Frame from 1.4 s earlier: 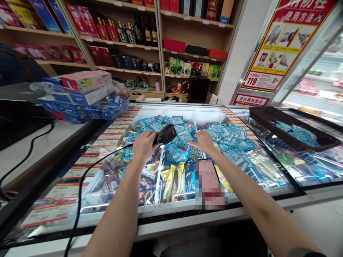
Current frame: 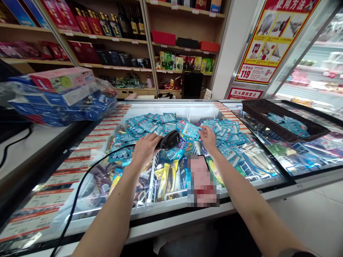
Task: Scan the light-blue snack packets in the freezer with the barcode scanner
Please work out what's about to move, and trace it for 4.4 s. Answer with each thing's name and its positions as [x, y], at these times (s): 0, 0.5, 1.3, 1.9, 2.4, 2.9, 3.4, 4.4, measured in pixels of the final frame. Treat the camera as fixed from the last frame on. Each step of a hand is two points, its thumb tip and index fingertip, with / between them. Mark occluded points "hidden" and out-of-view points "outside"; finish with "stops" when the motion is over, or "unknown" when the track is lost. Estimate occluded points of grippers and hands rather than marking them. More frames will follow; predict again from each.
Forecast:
black corded barcode scanner: [170, 140] [172, 141] [169, 139] [161, 135] [154, 133] [153, 132] [157, 134] [171, 140]
light-blue snack packet: [191, 131] [192, 130] [203, 129] hidden hidden hidden hidden hidden
light-blue snack packet: hidden hidden hidden hidden hidden [175, 128] [175, 128] [192, 127]
left hand: [161, 148]/[164, 139] [163, 148]/[166, 139] [161, 146]/[164, 138] [154, 144]/[155, 136] [147, 142]/[147, 134] [146, 141]/[145, 134] [149, 143]/[150, 135] [162, 148]/[164, 139]
right hand: [199, 131]/[199, 128] [200, 131]/[200, 128] [208, 129]/[210, 125] [199, 133]/[200, 131] [188, 136]/[186, 133] [177, 136]/[178, 137] [178, 135]/[185, 131] [201, 129]/[201, 126]

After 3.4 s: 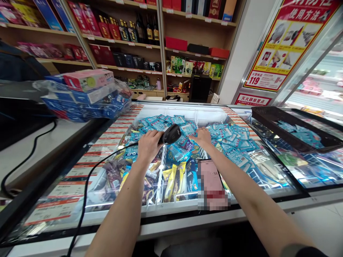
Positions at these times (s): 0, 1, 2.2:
black corded barcode scanner: [171, 134] [183, 141] [183, 139]
light-blue snack packet: [188, 130] [204, 130] [205, 128]
left hand: [163, 142]/[164, 135] [174, 148]/[177, 139] [175, 147]/[177, 138]
right hand: [189, 136]/[196, 133] [212, 133]/[212, 130] [214, 132]/[215, 127]

